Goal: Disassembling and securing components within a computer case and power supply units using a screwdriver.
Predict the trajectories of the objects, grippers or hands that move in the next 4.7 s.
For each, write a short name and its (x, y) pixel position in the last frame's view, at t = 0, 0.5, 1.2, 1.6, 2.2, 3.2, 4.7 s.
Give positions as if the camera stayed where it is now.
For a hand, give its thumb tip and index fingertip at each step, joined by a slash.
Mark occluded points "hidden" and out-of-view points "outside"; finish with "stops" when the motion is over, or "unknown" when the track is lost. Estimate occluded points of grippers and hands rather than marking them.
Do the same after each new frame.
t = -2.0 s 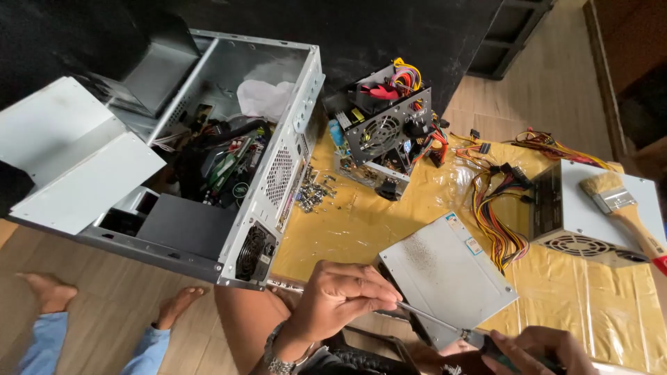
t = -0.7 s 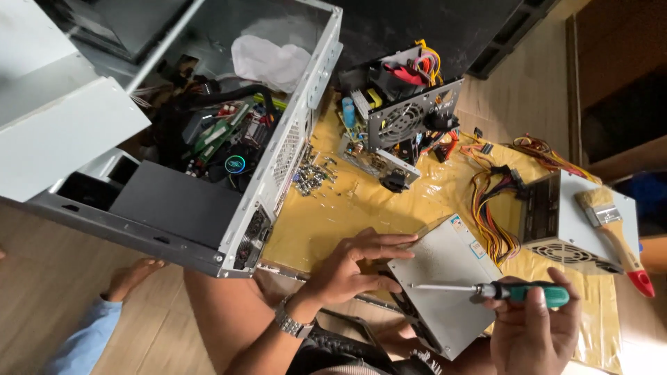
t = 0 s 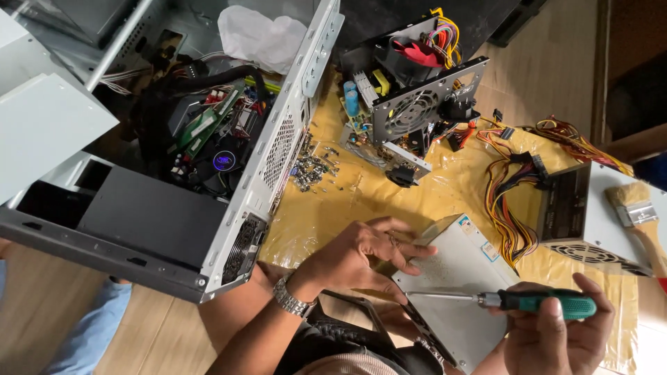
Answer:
green-handled screwdriver: (507, 300) (513, 293) (465, 286) (462, 303) (458, 306) (466, 313) (479, 338)
grey power supply with stickers: (459, 290) (453, 289) (448, 300) (449, 308) (451, 311) (452, 315) (457, 331)
small silver screw: (407, 293) (399, 281) (387, 287) (384, 298) (386, 300) (393, 310) hidden
left hand: (400, 304)/(414, 276) (395, 302)/(410, 275) (393, 307)/(409, 279) (395, 312)/(409, 283) (398, 311)/(414, 282) (400, 314)/(415, 286) (413, 339)/(431, 291)
right hand: (553, 309)/(584, 282) (557, 305)/(625, 281) (469, 300)/(537, 252) (454, 311)/(515, 286) (456, 316)/(512, 280) (441, 304)/(495, 282) (437, 309)/(505, 307)

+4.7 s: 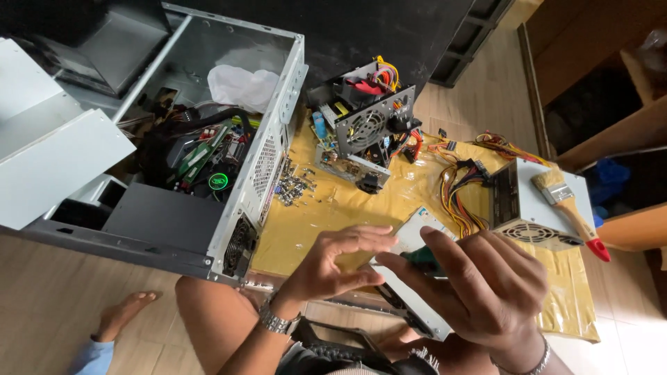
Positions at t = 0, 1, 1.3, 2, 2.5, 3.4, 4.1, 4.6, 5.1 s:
green-handled screwdriver: (419, 259) (418, 244) (418, 236) (418, 241) (421, 240) (428, 244) (431, 261) (426, 248) (424, 252)
grey power supply with stickers: (415, 276) (425, 289) (425, 289) (425, 289) (425, 289) (426, 272) (417, 247) stops
left hand: (381, 285)/(393, 252) (394, 267)/(391, 270) (393, 264)/(407, 261) (395, 270)/(405, 265) (388, 266)/(389, 266) (398, 293)/(400, 250) (393, 280)/(394, 242) (390, 285)/(392, 241) (385, 282)/(390, 244)
right hand: (390, 249)/(430, 230) (406, 262)/(411, 211) (402, 253)/(415, 204) (403, 257)/(416, 210) (408, 257)/(419, 212) (408, 256)/(437, 219) (447, 297)/(468, 246) (435, 278)/(467, 227) (437, 264)/(459, 249)

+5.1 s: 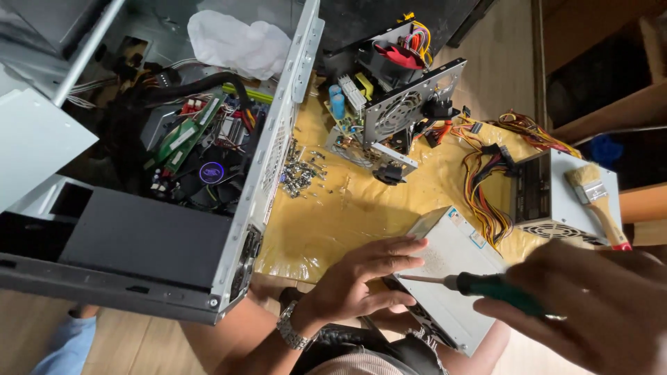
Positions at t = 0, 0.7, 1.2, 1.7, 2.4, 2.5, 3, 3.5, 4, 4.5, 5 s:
green-handled screwdriver: (471, 284) (448, 276) (453, 283) (436, 281) (525, 291) (563, 303) (537, 323) (545, 284) (513, 233) (501, 224) (496, 226)
grey power supply with stickers: (450, 273) (442, 273) (446, 277) (447, 294) (466, 294) (469, 296) (464, 285) (478, 262) (451, 263) (442, 258) (436, 261)
left hand: (411, 307)/(423, 264) (409, 300)/(419, 261) (412, 306)/(423, 264) (415, 310)/(425, 271) (420, 319)/(431, 277) (424, 322)/(434, 277) (456, 361)/(452, 276) (501, 281)/(462, 221) (501, 271)/(472, 209) (493, 271)/(466, 206) (494, 270)/(466, 209)
right hand: (489, 303)/(518, 289) (483, 289)/(484, 272) (484, 312)/(482, 287) (509, 292)/(493, 279) (557, 323)/(572, 287) (569, 326)/(586, 313) (512, 315)/(511, 308) (517, 277)/(510, 266) (491, 241)/(497, 236) (477, 243)/(491, 235) (475, 244)/(485, 235)

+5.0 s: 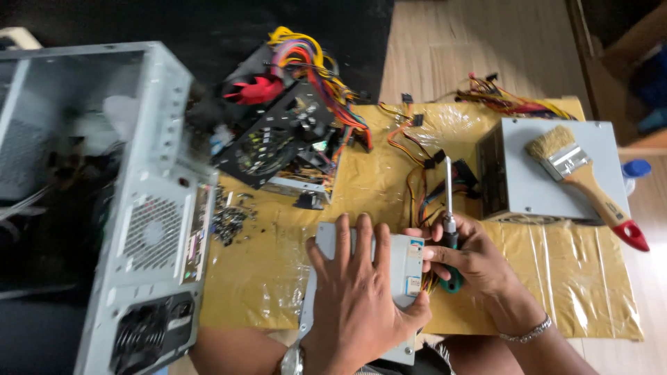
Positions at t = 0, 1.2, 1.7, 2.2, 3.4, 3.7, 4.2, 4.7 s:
green-handled screwdriver: (449, 229) (501, 292) (470, 299) (467, 304) (463, 330) (457, 345) (464, 363) (461, 367)
small silver screw: hidden hidden hidden hidden hidden hidden (354, 363) (360, 312)
left hand: (425, 295)/(381, 229) (242, 237)/(238, 225) (241, 233)/(249, 223) (243, 226)/(246, 224) (296, 345)/(309, 332) (328, 364)/(337, 355) (342, 372)/(355, 356) (328, 354)/(341, 340)
right hand: (427, 255)/(438, 242) (498, 320)/(501, 288) (469, 326)/(477, 297) (468, 332)/(470, 299) (500, 356)/(501, 341) outside/(488, 369) outside outside

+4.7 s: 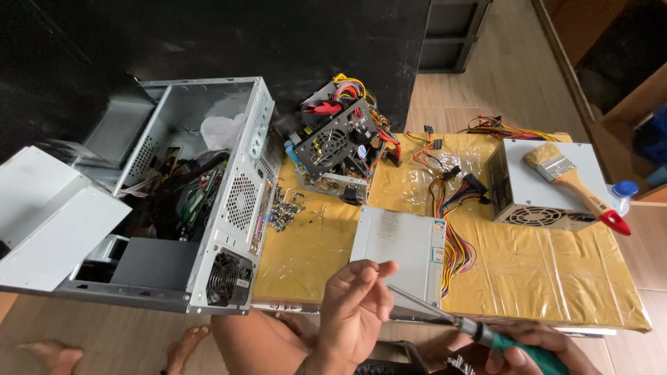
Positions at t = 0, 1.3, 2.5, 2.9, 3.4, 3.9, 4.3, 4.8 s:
green-handled screwdriver: (477, 330) (468, 328) (477, 327) (513, 320) (555, 328) (541, 327) (531, 259) (478, 203)
grey power supply with stickers: (400, 255) (400, 255) (400, 255) (400, 255) (399, 267) (396, 271) (402, 273) (403, 272)
small silver screw: (388, 285) (380, 283) (387, 292) (431, 300) (478, 294) (453, 314) (435, 244) (405, 217)
left hand: (368, 275)/(378, 268) (369, 288)/(372, 283) (380, 296)/(382, 290) (409, 255)/(416, 240) (423, 242)/(406, 209) (405, 248)/(427, 209) stops
right hand: (514, 352)/(518, 347) (502, 344)/(502, 341) (512, 351)/(521, 325) (553, 333)/(547, 305) (595, 347)/(593, 325) (593, 335)/(588, 313) (576, 266)/(599, 245) (498, 200)/(526, 168)

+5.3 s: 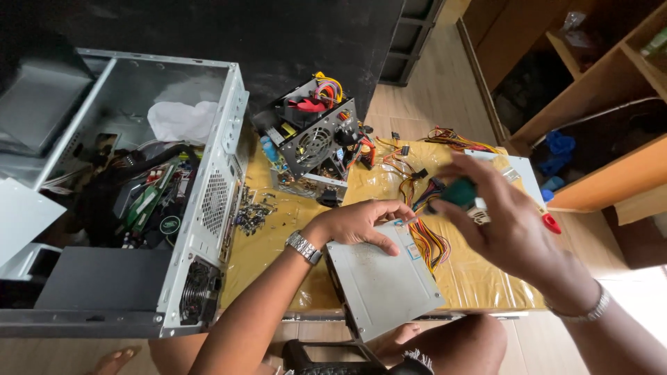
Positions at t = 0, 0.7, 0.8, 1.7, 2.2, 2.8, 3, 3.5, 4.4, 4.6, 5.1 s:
green-handled screwdriver: (450, 197) (435, 181) (435, 179) (447, 182) (447, 179) (441, 176) (444, 174) (439, 161) (432, 178) (438, 176) (453, 183)
grey power supply with stickers: (384, 279) (385, 277) (384, 278) (383, 278) (383, 278) (383, 278) (383, 277) (383, 267) stops
small silver screw: hidden hidden hidden (414, 226) (415, 227) (413, 225) (417, 221) (415, 209) (413, 189) (414, 190) (418, 194)
right hand: (438, 207)/(456, 156) (418, 188)/(443, 145) (422, 187)/(443, 144) (432, 181)/(444, 142) (431, 173)/(447, 138) (428, 174)/(438, 135) (442, 167)/(441, 136) (429, 165)/(428, 122) (435, 197)/(415, 153) (425, 197)/(422, 152) (437, 202)/(435, 169)

